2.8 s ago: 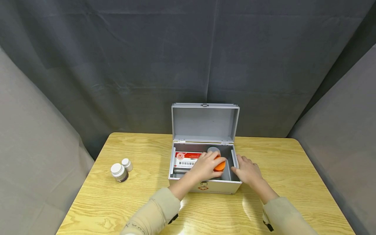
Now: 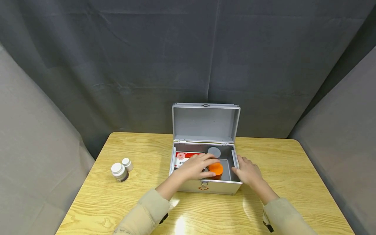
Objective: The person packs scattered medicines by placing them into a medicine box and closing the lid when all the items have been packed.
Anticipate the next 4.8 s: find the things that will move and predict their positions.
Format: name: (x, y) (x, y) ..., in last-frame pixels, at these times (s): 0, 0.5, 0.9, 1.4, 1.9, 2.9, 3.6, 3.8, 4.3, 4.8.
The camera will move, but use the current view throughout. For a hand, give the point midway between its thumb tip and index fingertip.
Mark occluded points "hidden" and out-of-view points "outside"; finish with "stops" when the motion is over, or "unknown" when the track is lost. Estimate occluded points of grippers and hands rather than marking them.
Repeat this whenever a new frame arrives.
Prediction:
left hand: (222, 167) (210, 159) (196, 153) (177, 146) (158, 146) (139, 156) (131, 165) (129, 166) stops

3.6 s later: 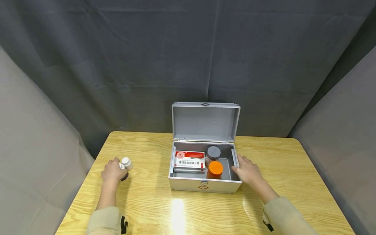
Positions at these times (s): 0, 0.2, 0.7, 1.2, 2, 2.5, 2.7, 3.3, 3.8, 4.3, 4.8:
dark medicine bottle with large white cap: (122, 172) (122, 171) (122, 172) (122, 172) (126, 165) (138, 154) (146, 151) (176, 148) (186, 153) (193, 157) (196, 163)
left hand: (130, 164) (129, 165) (127, 165) (127, 165) (133, 157) (145, 148) (152, 146) (181, 142) (193, 146) (201, 153) (204, 158)

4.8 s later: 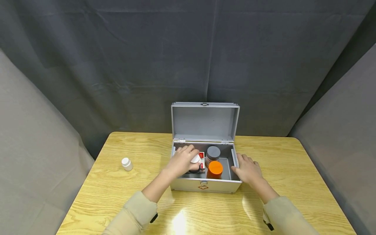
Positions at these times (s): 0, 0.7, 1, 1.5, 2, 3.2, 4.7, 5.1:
dark medicine bottle with large white cap: (195, 163) (197, 167) (197, 168) (198, 170) stops
left hand: (204, 158) (206, 164) (206, 167) (206, 169) (206, 170) (207, 172) (166, 145) (157, 148)

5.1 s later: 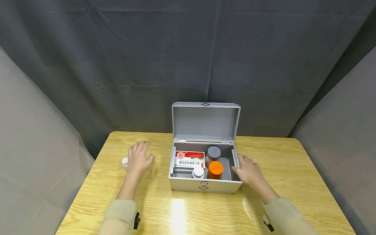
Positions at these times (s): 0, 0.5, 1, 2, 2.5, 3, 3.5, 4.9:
small white pill bottle: (125, 163) hidden hidden (129, 163) (129, 163) (135, 160) (143, 153) (179, 153)
left hand: (158, 148) (144, 152) (140, 155) (138, 158) (140, 160) (144, 156) (153, 149) (188, 150)

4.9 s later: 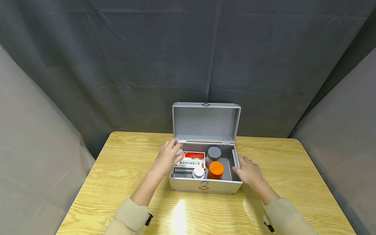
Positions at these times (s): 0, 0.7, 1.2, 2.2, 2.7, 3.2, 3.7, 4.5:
small white pill bottle: (179, 153) (187, 162) (187, 168) hidden hidden hidden hidden (183, 173)
left hand: (188, 150) (197, 161) (196, 168) (191, 172) (191, 172) (191, 172) (191, 171) (196, 151)

